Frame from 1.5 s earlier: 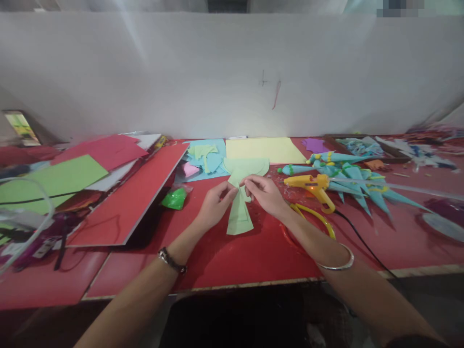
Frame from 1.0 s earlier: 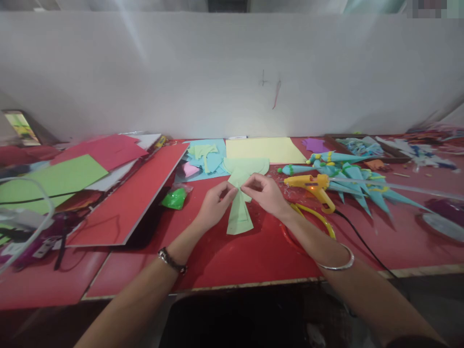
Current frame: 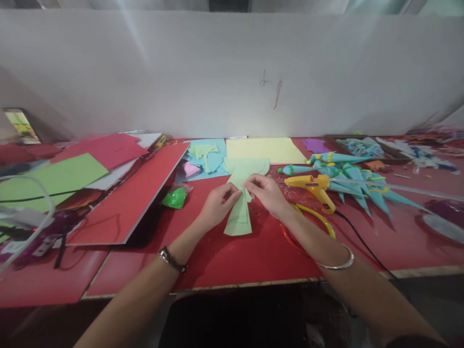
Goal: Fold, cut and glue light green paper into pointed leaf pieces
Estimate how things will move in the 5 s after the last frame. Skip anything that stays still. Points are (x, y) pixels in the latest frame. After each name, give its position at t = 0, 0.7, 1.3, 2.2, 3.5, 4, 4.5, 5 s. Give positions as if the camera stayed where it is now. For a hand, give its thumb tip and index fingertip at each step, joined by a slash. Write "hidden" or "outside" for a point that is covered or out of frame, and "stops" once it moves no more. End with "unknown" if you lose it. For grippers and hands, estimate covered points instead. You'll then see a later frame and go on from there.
small folded light green paper wedge: (239, 216) (240, 213) (240, 215) (251, 213) hidden (204, 185) (204, 185) (182, 175)
scissors with yellow and red handles: (299, 217) (299, 217) (299, 217) (299, 217) (299, 217) (289, 210) (276, 206) (253, 205)
left hand: (239, 192)/(236, 200) (237, 190)/(234, 199) (239, 190)/(236, 199) (250, 208)/(236, 216) unknown
right hand: (243, 184)/(247, 191) (249, 176)/(252, 186) (241, 187)/(244, 192) (244, 183)/(246, 192) (243, 194)/(235, 197) (297, 228)/(296, 215) (278, 225)/(280, 215) (247, 222)/(250, 226)

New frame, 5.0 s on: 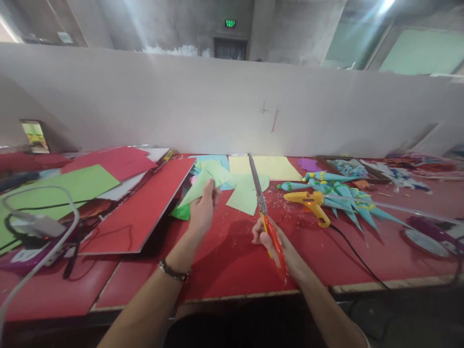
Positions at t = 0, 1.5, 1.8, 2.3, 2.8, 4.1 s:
small folded light green paper wedge: (199, 188) (195, 166) (200, 164) (203, 163) (201, 163) (210, 167)
left hand: (211, 179)/(217, 198) (202, 161)/(211, 184) (209, 160)/(215, 189) (208, 160)/(219, 184) (208, 160)/(217, 184) (221, 164)/(224, 188)
right hand: (256, 232)/(258, 236) (241, 226)/(254, 220) (242, 225)/(257, 220) (244, 221)/(256, 218) (243, 224)/(255, 218) (245, 222)/(262, 223)

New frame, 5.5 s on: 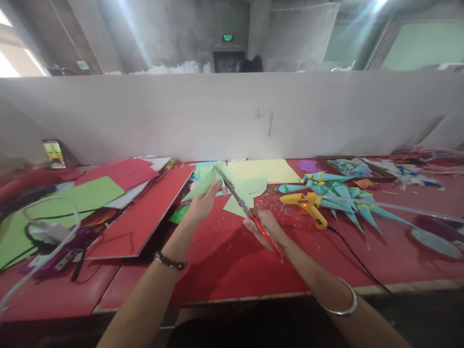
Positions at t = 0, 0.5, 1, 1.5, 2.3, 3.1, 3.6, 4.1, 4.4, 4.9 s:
small folded light green paper wedge: (204, 183) (177, 169) hidden hidden (212, 209) (204, 213) (200, 215) stops
light green quarter-circle paper: (239, 201) (239, 201) (239, 201) (239, 201) (239, 201) (239, 201) (228, 198) (213, 194) (201, 191) (230, 241)
scissors with yellow and red handles: (251, 216) (248, 217) (251, 214) (256, 210) (258, 211) (256, 208) (256, 206) (256, 204) (251, 207) (255, 213)
left hand: (218, 179)/(222, 195) (191, 159)/(196, 165) unknown
right hand: (240, 221)/(256, 226) (239, 223)/(255, 227) (242, 220)/(256, 225) (247, 211)/(259, 222) (247, 212)/(258, 222) (248, 211)/(258, 219) (249, 211)/(259, 218) (248, 210)/(259, 218) (245, 213)/(255, 215) (254, 218)/(259, 209)

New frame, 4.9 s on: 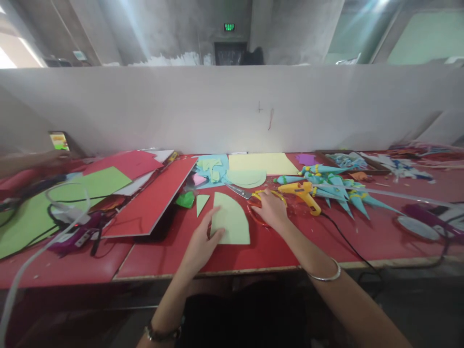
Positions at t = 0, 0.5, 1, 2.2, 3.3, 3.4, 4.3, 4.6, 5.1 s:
light green quarter-circle paper: (231, 220) (230, 218) (222, 224) (231, 231) (230, 230) (230, 230) (229, 230) (230, 231) (232, 234)
left hand: (222, 227)/(219, 209) (228, 244)/(224, 217) (227, 250)/(224, 223) (228, 245)/(227, 244) (228, 245)/(226, 244) (228, 249)/(227, 244) (220, 243)/(217, 248) (221, 244)/(217, 249) (226, 254)/(230, 250)
right hand: (253, 205)/(258, 197) (250, 209)/(248, 204) (239, 234)/(233, 236) (256, 242)/(254, 248) (246, 245)/(246, 245) (246, 242)/(247, 247) (252, 241)/(255, 245) (262, 241)/(261, 242) (252, 245)/(248, 248)

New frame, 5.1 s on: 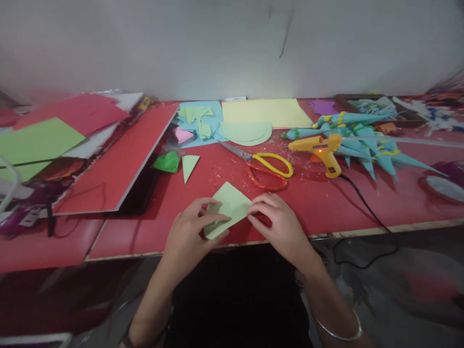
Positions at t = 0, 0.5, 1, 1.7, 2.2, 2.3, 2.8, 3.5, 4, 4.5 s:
light green quarter-circle paper: (228, 208) (226, 204) (226, 204) (227, 205) (231, 199) (230, 200) (227, 207) (230, 210) (233, 224) (229, 218)
left hand: (222, 227)/(225, 221) (218, 214)/(212, 221) (215, 212)/(207, 224) (213, 213)/(214, 202) (225, 229)/(246, 214) (216, 232)/(241, 216) (172, 253)/(208, 234) (232, 254)/(233, 217) (218, 244)/(223, 232) (215, 237)/(214, 237)
right hand: (252, 215)/(248, 219) (250, 207)/(253, 212) (252, 206)/(255, 211) (261, 205)/(260, 208) (260, 205)/(259, 209) (260, 205)/(259, 209) (261, 205)/(258, 208) (235, 251)/(227, 229) (240, 245)/(232, 224) (231, 229)/(240, 233)

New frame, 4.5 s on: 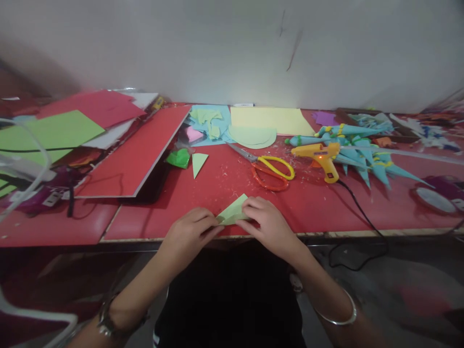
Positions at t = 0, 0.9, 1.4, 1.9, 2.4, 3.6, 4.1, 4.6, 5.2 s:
left hand: (221, 227)/(219, 228) (213, 221)/(196, 230) (208, 221)/(226, 220) (204, 222)/(222, 218) (208, 220)/(216, 218) (209, 222)/(199, 230) (207, 221)/(203, 223) (204, 213)/(220, 209) (209, 225)/(209, 223)
right hand: (236, 222)/(243, 226) (236, 213)/(246, 222) (235, 213)/(243, 219) (229, 226)/(219, 217) (233, 221)/(233, 190) (237, 214)/(250, 223) (238, 213)/(246, 221) (239, 212)/(243, 218) (239, 214)/(242, 216)

